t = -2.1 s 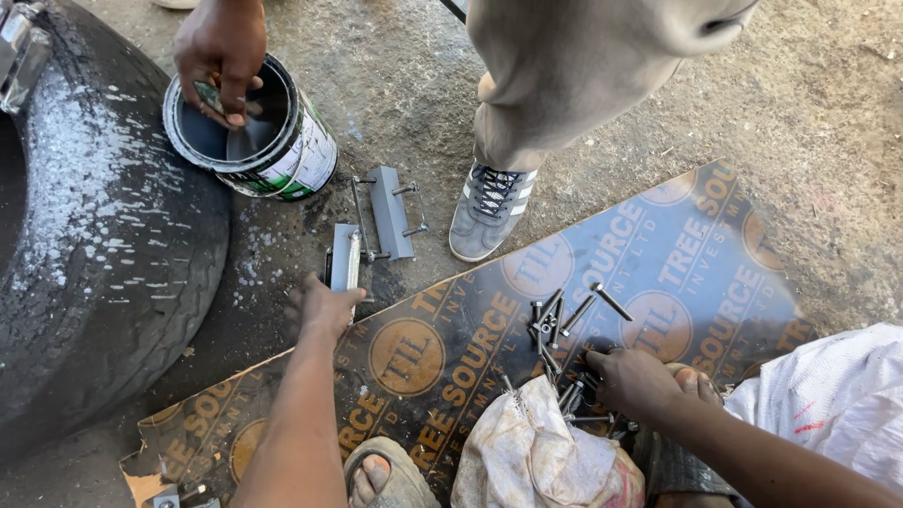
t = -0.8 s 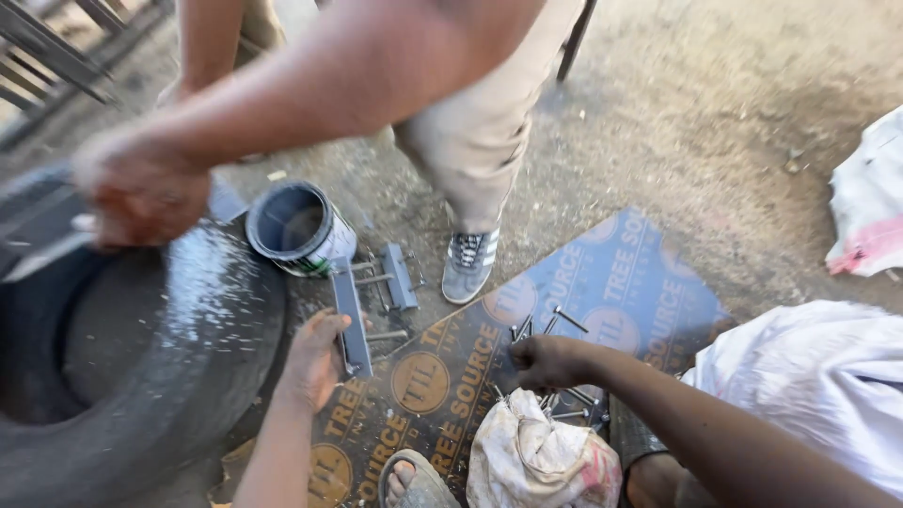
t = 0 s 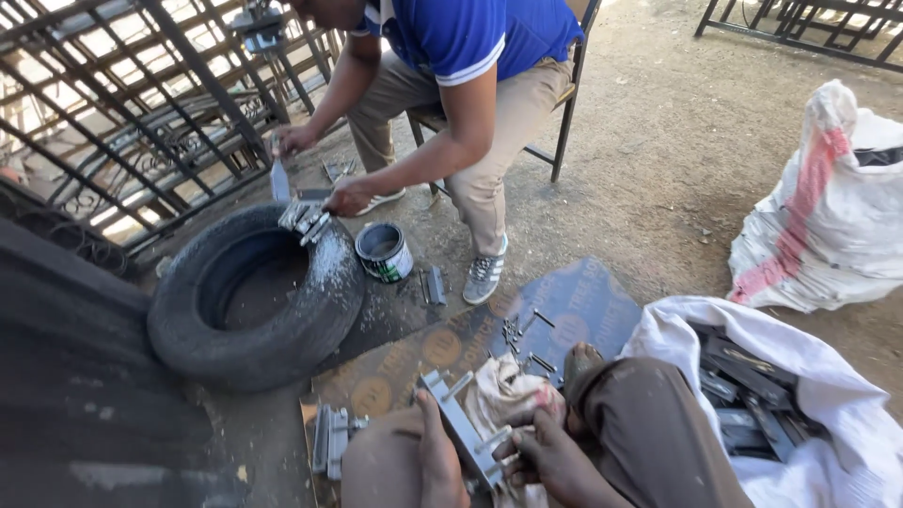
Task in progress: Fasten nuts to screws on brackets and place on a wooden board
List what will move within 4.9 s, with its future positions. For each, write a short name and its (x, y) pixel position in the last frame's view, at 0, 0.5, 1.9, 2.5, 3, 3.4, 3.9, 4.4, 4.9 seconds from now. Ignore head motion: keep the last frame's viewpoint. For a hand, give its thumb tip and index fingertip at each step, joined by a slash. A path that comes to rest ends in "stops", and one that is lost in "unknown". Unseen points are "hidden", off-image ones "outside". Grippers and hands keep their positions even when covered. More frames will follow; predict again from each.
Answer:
grey metal bracket with long bolts: (460, 428) (474, 450) (468, 467) (473, 468) (475, 467) (476, 465) (477, 455) (480, 452) (486, 450)
small steel hex nut: hidden (527, 470) (518, 475) (514, 480) (516, 471) (526, 464) (534, 448) (535, 437) (539, 446)
left hand: (421, 392)/(446, 416) (433, 420)/(408, 433) (426, 407)/(460, 425) (432, 411)/(459, 429) (429, 409)/(460, 424) (433, 408)/(463, 424) (433, 401)/(462, 417) (442, 409)/(469, 424) (453, 405)/(478, 422)
right hand: (514, 431)/(508, 429) (522, 480)/(531, 478) (511, 484)/(508, 462) (512, 489)/(510, 480) (514, 482)/(522, 476) (515, 452)/(525, 495) (510, 493)/(512, 475) (568, 465)/(562, 431) (538, 444)/(534, 426)

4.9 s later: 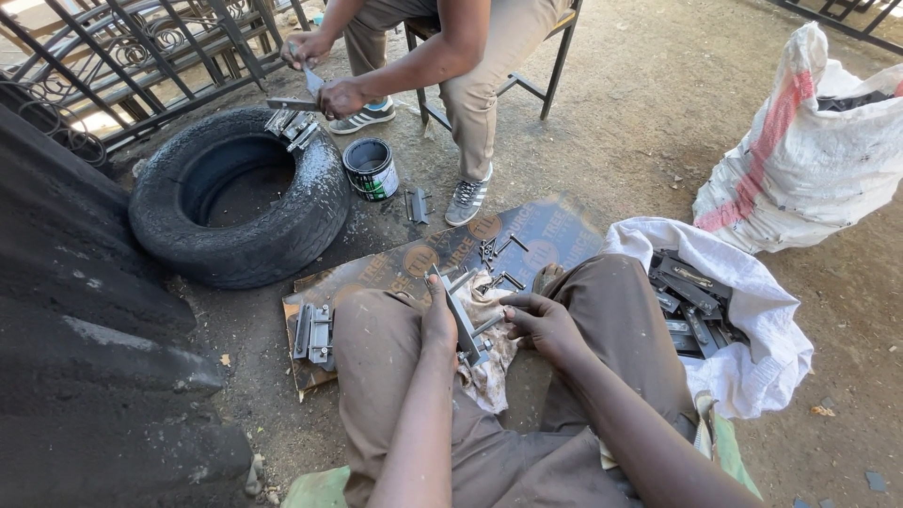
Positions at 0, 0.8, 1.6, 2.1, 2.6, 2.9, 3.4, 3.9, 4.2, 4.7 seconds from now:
grey metal bracket with long bolts: (460, 316) (456, 317) (462, 317) (464, 316) (462, 315) (465, 315) (460, 315) (462, 314) (463, 315) (459, 296)
left hand: (435, 272)/(455, 298) (433, 269)/(458, 297) (442, 269)/(457, 300) (446, 269)/(461, 299) (440, 270)/(462, 299) (440, 270)/(461, 298) (439, 268)/(461, 297) (438, 270)/(460, 299) (439, 268)/(463, 299) (441, 247)/(467, 285)
right hand: (505, 310)/(503, 299) (502, 316)/(503, 308) (506, 301)/(508, 324) (495, 314)/(510, 328) (517, 290)/(522, 310) (511, 299)/(516, 324) (572, 230)/(570, 230) (500, 315)/(498, 302) (506, 294)/(508, 299) (552, 240)/(551, 244)

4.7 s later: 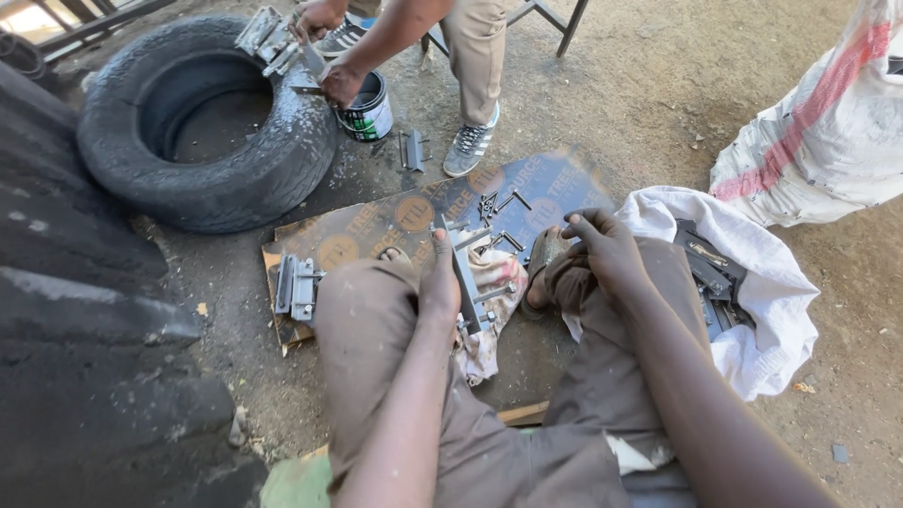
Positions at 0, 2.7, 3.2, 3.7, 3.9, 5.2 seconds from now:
grey metal bracket with long bolts: (461, 277) hidden hidden hidden (465, 145) (480, 316)
small steel hex nut: (511, 288) hidden hidden hidden (498, 160) (529, 337)
small steel hex nut: hidden (487, 200) hidden hidden hidden (526, 271)
right hand: (570, 214)/(567, 217) (497, 196)/(497, 196) (488, 201)/(484, 199) (481, 210)/(482, 208) (489, 194)/(486, 193) (524, 272)/(533, 269)

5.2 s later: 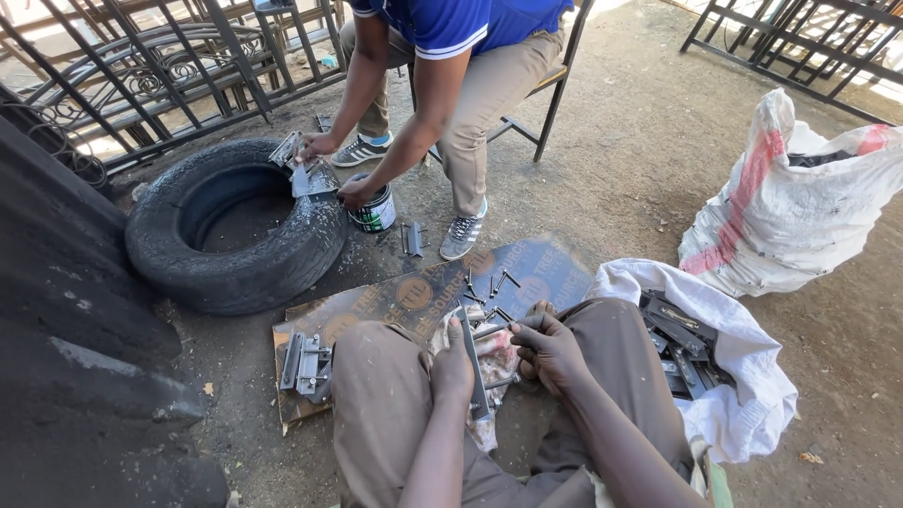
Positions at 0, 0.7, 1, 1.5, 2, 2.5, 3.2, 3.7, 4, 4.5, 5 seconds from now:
small steel hex nut: (515, 378) (515, 385) (517, 389) (512, 377) (515, 382) (515, 381) (516, 384) (517, 384) (518, 384) (521, 395) (520, 393)
small steel hex nut: (511, 326) (509, 332) (513, 332) (507, 324) (511, 327) (507, 331) (510, 332) (515, 329) (515, 330) (525, 342) (524, 342)
left hand: (458, 312)/(474, 358) (461, 317)/(467, 356) (471, 315)/(473, 355) (459, 309)/(467, 353) (464, 311)/(472, 356) (466, 311)/(473, 356) (472, 311)/(476, 354) (471, 311)/(475, 353) (470, 310)/(473, 353) (491, 316)/(490, 358) (487, 316)/(486, 360)
right hand: (510, 328)/(518, 326) (501, 337)/(503, 329) (516, 320)/(513, 347) (513, 322)/(519, 322) (511, 329)/(515, 335) (507, 326)/(521, 320) (510, 327)/(514, 328) (526, 313)/(524, 329) (536, 342)/(538, 319) (517, 327)/(516, 322) (510, 330)/(515, 331)

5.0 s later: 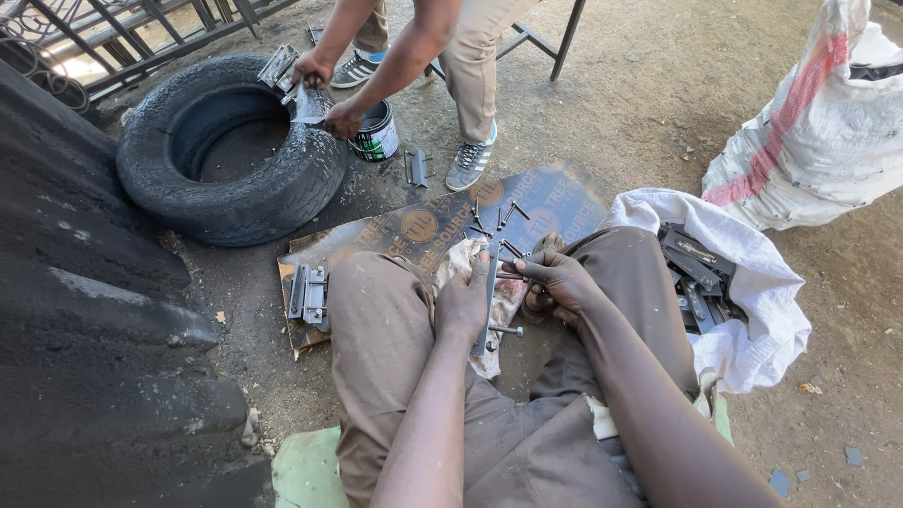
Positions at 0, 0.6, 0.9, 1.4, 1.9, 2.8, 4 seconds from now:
small steel hex nut: (519, 330) (521, 333) (523, 337) (523, 334) (524, 333) (524, 337) (524, 308)
left hand: (487, 250)/(486, 297) (487, 251)/(487, 297) (491, 253)/(491, 296) (489, 250)/(489, 298) (489, 251)/(491, 299) (497, 251)/(492, 302) (476, 231)/(491, 279)
right hand: (512, 266)/(518, 267) (514, 260)/(514, 265) (524, 254)/(517, 267) (507, 253)/(499, 272) (503, 269)/(518, 256) (512, 263)/(510, 274) (540, 235)/(528, 250)

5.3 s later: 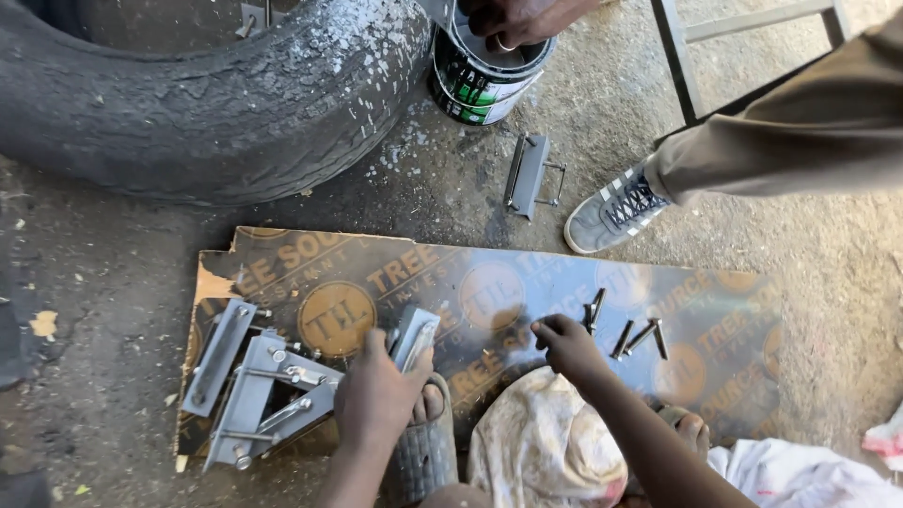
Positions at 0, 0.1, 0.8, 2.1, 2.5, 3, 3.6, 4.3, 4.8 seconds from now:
grey metal bracket with long bolts: (412, 343) (420, 314) (406, 310) stops
grey metal bracket with thin screws: (528, 176) (528, 176) (529, 169) (458, 269) (514, 359) (516, 383) (612, 374) outside outside
left hand: (428, 351)/(395, 356) (433, 324)/(396, 319) (530, 191)/(501, 172) (431, 252)/(460, 266) (491, 332)/(520, 348) (506, 356)/(500, 357) (635, 385)/(584, 344) unknown
right hand: (534, 322)/(533, 333) (538, 289)/(541, 296) (553, 191)/(558, 192) (667, 311)/(654, 318) (638, 390)/(640, 398) (653, 419)/(646, 414) (689, 391)/(672, 390) outside outside

